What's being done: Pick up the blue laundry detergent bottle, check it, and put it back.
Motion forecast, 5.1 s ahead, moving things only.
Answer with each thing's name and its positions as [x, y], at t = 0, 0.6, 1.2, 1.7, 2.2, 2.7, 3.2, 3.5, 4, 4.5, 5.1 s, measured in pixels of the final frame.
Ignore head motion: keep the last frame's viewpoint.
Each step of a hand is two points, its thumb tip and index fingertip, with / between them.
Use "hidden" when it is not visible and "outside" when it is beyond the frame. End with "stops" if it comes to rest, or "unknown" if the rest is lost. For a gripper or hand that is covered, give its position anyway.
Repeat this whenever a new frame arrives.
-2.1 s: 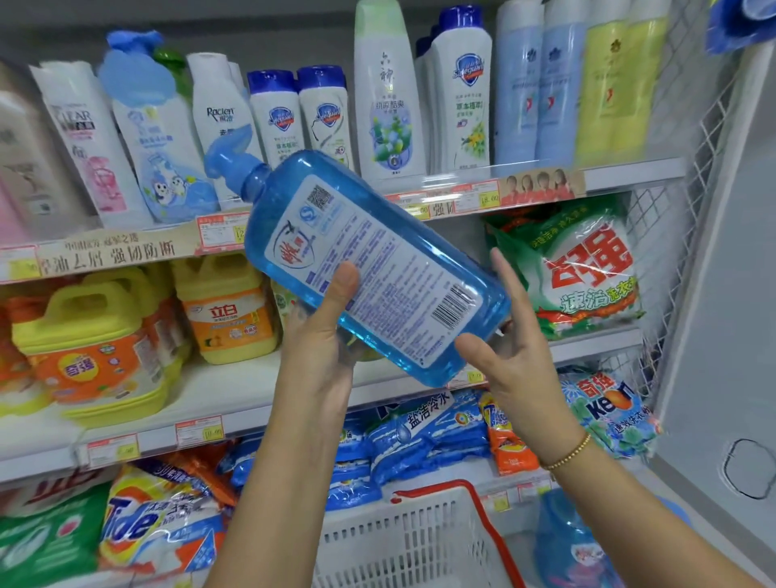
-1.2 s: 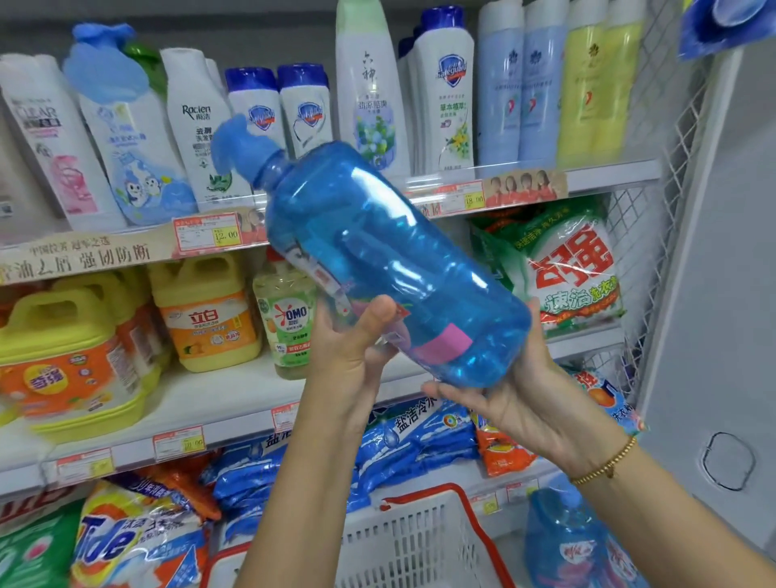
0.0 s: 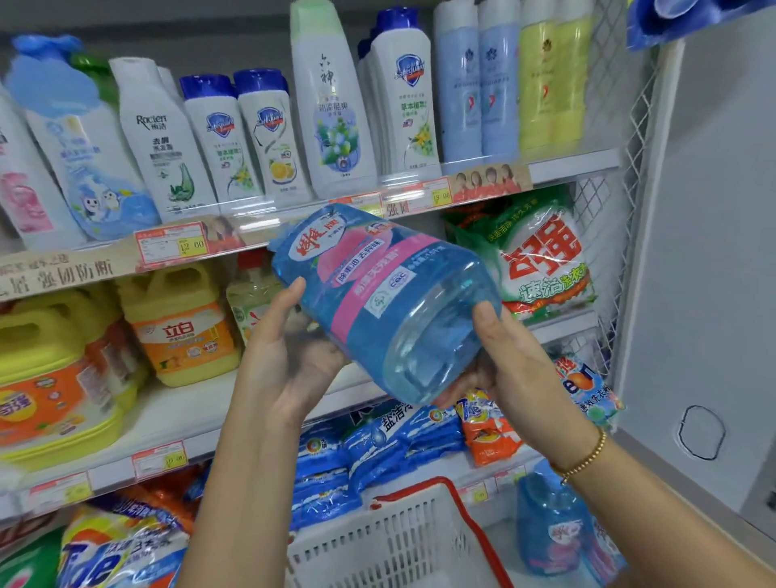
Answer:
blue pump detergent bottle: [386, 299] [421, 346] [470, 277] [448, 267] [441, 267] [438, 266] [428, 269] [419, 262] [413, 252] stops
blue pump detergent bottle: [552, 523] [552, 523] hidden hidden hidden hidden hidden hidden hidden [548, 482] [546, 504]
left hand: [316, 280]/[336, 269] [415, 358]/[354, 314] [460, 324]/[458, 252] [443, 300]/[444, 240] [441, 276]/[430, 234] [438, 286]/[418, 262] [394, 325]/[382, 295] [392, 328]/[381, 295] [403, 315]/[406, 326] [537, 491]/[538, 460] [550, 532]/[532, 490]
right hand: [478, 302]/[433, 294] [500, 391]/[465, 354] [461, 333]/[469, 318] [452, 304]/[457, 295] [441, 301]/[452, 275] [453, 293]/[461, 254] [429, 307]/[445, 277] [408, 291]/[428, 269] [436, 283]/[438, 287] [573, 467]/[565, 436] [543, 488]/[548, 462]

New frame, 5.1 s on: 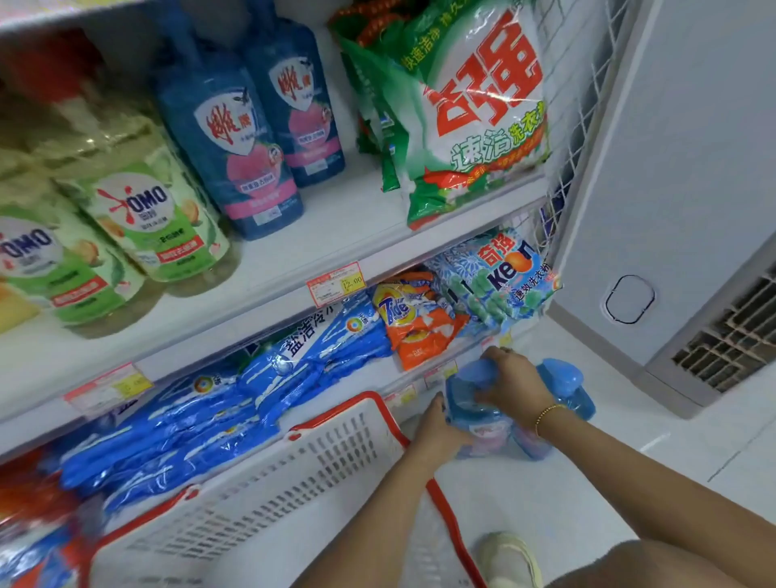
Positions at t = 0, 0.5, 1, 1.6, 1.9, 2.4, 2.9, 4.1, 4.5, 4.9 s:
blue pump detergent bottle: [477, 415] [425, 263] [346, 141] [373, 126] [347, 140] [333, 140] [325, 132] [312, 113] stops
blue pump detergent bottle: [555, 410] [555, 410] hidden hidden hidden hidden hidden [543, 408] [524, 398] [477, 272]
left hand: [479, 437]/[463, 393] [436, 330]/[389, 252] [349, 204]/[314, 119] [368, 151]/[359, 100] [349, 138]/[333, 106] [289, 171]/[270, 135] [269, 195]/[233, 140] [533, 425]/[536, 387] [548, 420]/[496, 369] [482, 348]/[458, 264]
right hand: [474, 391]/[480, 362] [427, 233]/[445, 171] [353, 87]/[372, 17] [431, 61]/[429, 41] [361, 12]/[365, 10] [309, 154]/[362, 112] [307, 151]/[365, 103] [545, 389]/[562, 380] [523, 365]/[536, 353] [468, 252]/[495, 221]

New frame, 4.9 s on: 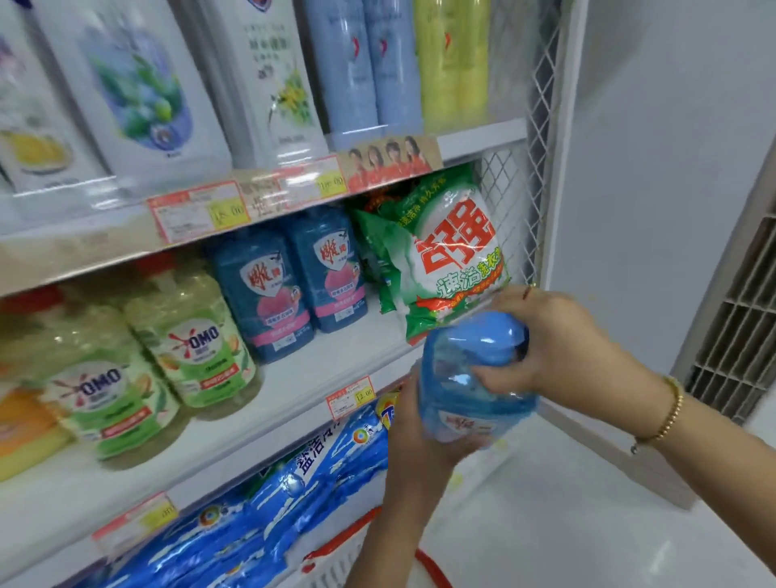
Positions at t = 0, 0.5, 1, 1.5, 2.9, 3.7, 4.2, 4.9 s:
blue pump detergent bottle: [475, 382] [346, 284] [362, 265] [356, 276] [346, 279] [346, 279] [356, 275] [356, 275]
left hand: [487, 446]/[459, 376] [368, 326]/[306, 276] [371, 324]/[336, 264] [378, 289]/[346, 267] [373, 327]/[334, 304] [319, 338]/[267, 327] [309, 327]/[248, 321] [316, 322]/[257, 317]
right hand: [473, 372]/[484, 347] [354, 298]/[343, 255] [371, 250]/[379, 214] [373, 205]/[373, 198] [376, 288]/[377, 271] [354, 312]/[367, 304] [354, 313]/[368, 304] [365, 322]/[375, 319]

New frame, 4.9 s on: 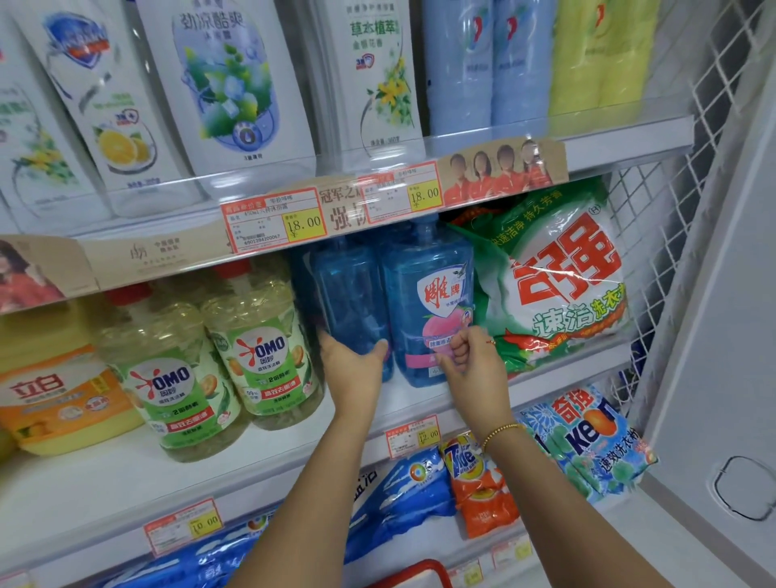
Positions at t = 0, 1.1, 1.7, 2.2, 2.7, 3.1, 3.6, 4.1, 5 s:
blue pump detergent bottle: [349, 303] [350, 319] [350, 311] [357, 321] [384, 396] outside outside outside outside
left hand: [385, 342]/[326, 327] [386, 363]/[339, 329] [394, 364]/[335, 342] [383, 361]/[360, 340] [375, 478]/[395, 426] outside/[368, 547] outside/[230, 556] outside/[97, 535] outside
right hand: [439, 351]/[452, 350] [441, 354]/[456, 352] [404, 375]/[397, 350] [405, 361]/[399, 342] [421, 362]/[389, 380] outside/[396, 528] outside/[310, 570] outside/[107, 458] outside

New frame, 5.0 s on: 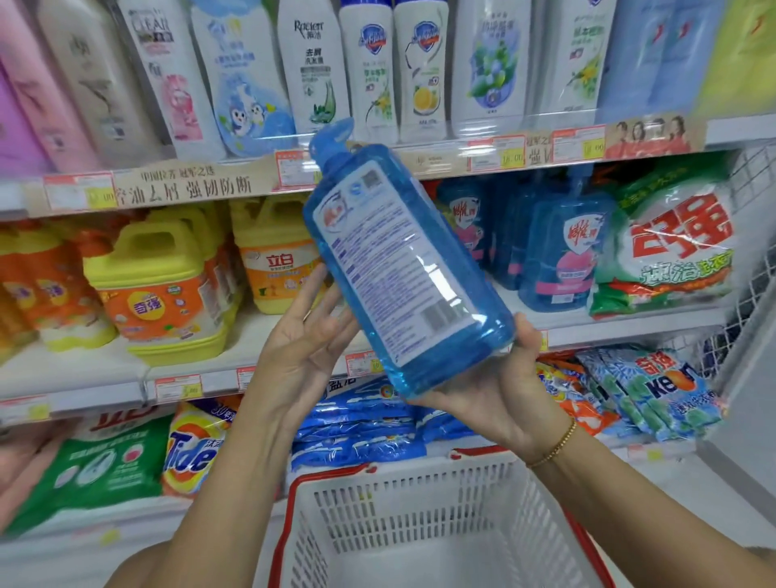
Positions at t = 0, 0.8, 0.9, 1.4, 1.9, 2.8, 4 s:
blue pump detergent bottle: [406, 269] [357, 274] [360, 275] [357, 273] [414, 338] [656, 368] [702, 543]
left hand: [347, 323]/[340, 267] [349, 322]/[337, 274] [345, 318]/[338, 271] [332, 272]/[304, 223] [345, 276]/[366, 293] [699, 412]/[597, 297] [670, 510]/[674, 503]
right hand: [503, 309]/[411, 303] [394, 385]/[416, 281] [401, 387]/[428, 287] [431, 364]/[412, 288] [520, 333]/[460, 332] [650, 343]/[681, 288] [696, 556]/[733, 531]

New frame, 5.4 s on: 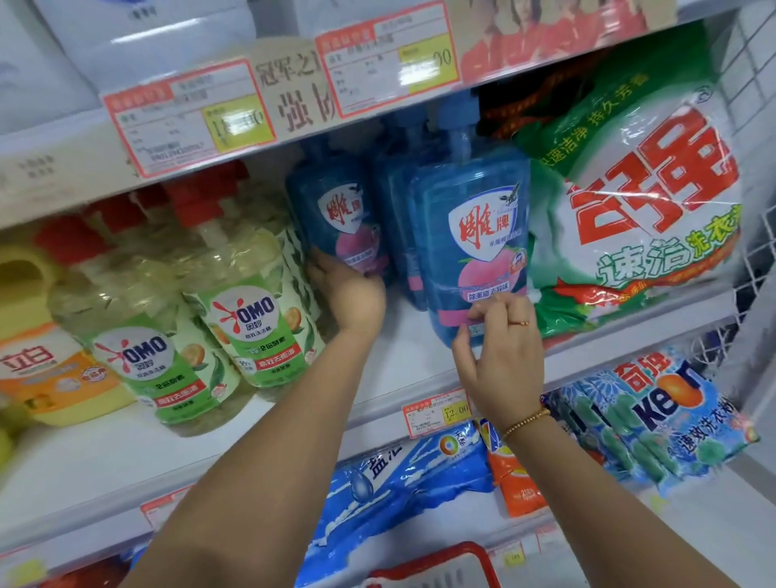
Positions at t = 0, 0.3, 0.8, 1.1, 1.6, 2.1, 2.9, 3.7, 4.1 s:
blue pump detergent bottle: [339, 218] [341, 224] [353, 229] [356, 248] [367, 277] [366, 268] [398, 440] outside outside
left hand: [368, 272]/[309, 250] [375, 243]/[309, 245] [400, 252]/[333, 257] [410, 282]/[330, 287] [414, 323]/[337, 286] [393, 289]/[362, 269] [392, 492]/[386, 415] outside outside
right hand: [469, 324]/[476, 315] [469, 322]/[475, 315] [472, 325]/[475, 317] [472, 327]/[476, 318] [483, 332]/[482, 320] [479, 337]/[481, 322] [448, 351]/[440, 365] outside outside

